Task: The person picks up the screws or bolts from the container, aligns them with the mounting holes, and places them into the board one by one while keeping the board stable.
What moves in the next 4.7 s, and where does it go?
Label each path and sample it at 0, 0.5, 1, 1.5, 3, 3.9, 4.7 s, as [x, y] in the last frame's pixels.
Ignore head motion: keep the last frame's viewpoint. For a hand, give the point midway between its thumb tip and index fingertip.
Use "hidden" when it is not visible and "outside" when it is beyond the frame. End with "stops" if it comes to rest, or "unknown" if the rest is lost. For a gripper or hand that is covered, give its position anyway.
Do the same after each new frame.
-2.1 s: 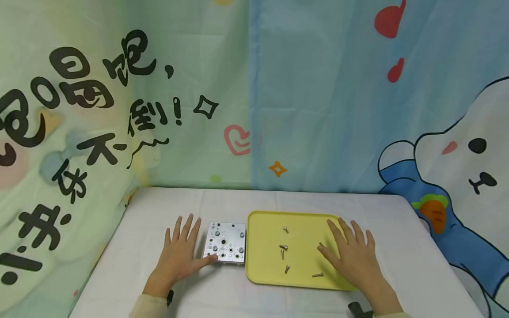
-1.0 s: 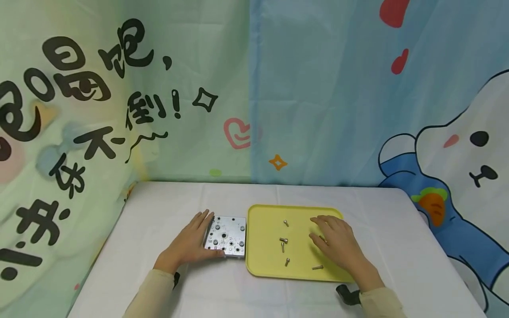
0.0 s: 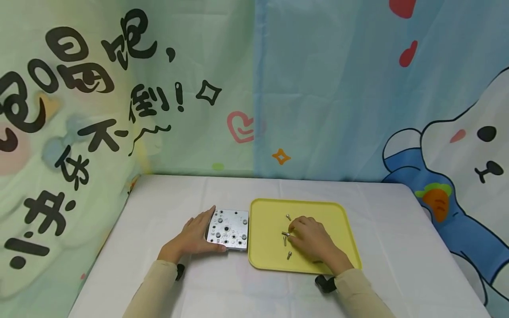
silver screw: [285, 234] [286, 233] [281, 230] [264, 223] [228, 226] stops
right hand: [303, 229] [303, 229] [298, 224] [282, 217] [245, 219] [289, 218] [298, 231]

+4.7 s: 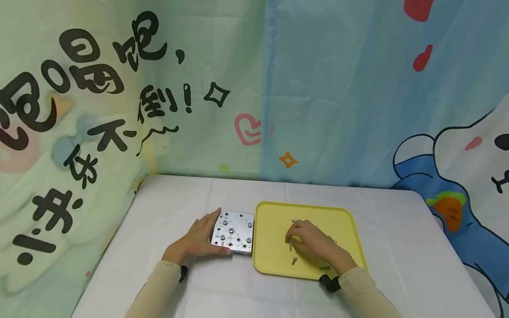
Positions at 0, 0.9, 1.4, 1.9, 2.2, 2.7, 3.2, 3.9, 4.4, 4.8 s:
silver screw: [290, 246] [287, 242] [280, 239] [259, 237] [247, 239] [245, 243] stops
right hand: [304, 237] [303, 235] [296, 231] [277, 230] [266, 232] [264, 236] [264, 235] [299, 235] [309, 250] [310, 253]

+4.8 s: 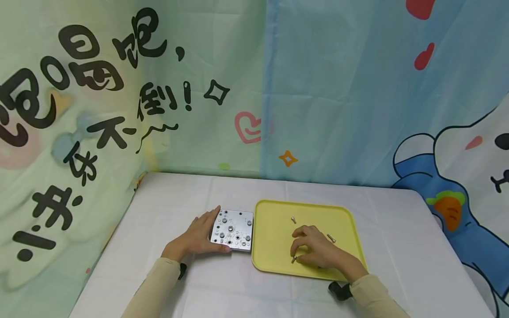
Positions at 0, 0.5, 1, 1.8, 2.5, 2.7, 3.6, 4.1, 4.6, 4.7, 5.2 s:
silver screw: [293, 260] [291, 255] [282, 242] [250, 231] [240, 235] stops
right hand: [309, 251] [308, 247] [299, 236] [269, 226] [260, 229] [259, 229] [267, 226] [315, 226] [346, 232] [346, 233] [345, 236]

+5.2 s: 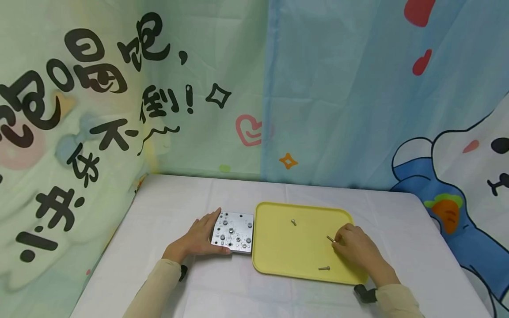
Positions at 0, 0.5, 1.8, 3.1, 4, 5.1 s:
silver screw: [331, 239] [328, 240] [267, 234] [233, 241] stops
right hand: [345, 238] [344, 237] [287, 228] [253, 235] [257, 233] [336, 252]

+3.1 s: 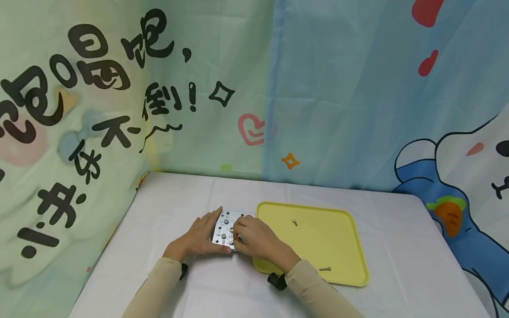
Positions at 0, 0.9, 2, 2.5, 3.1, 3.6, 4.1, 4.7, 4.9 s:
silver screw: [325, 269] [325, 269] [325, 269] [325, 269] [323, 265] [312, 253] [295, 235] [267, 217] [259, 213]
right hand: [254, 234] [258, 233] [338, 253] [341, 262] [340, 260] [330, 247] [314, 231] [288, 213] [280, 210]

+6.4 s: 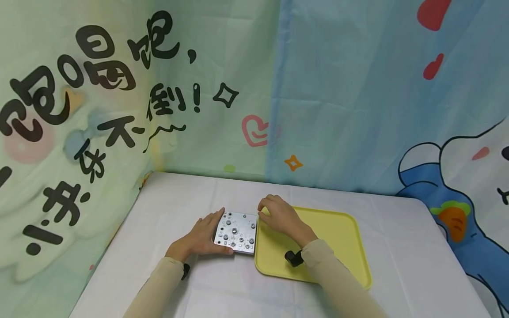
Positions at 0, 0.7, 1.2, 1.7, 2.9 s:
short silver screw: [297, 225] [297, 225] [295, 224] [291, 223] [237, 211]
right hand: [276, 209] [313, 218] [310, 221] [307, 218] [257, 204]

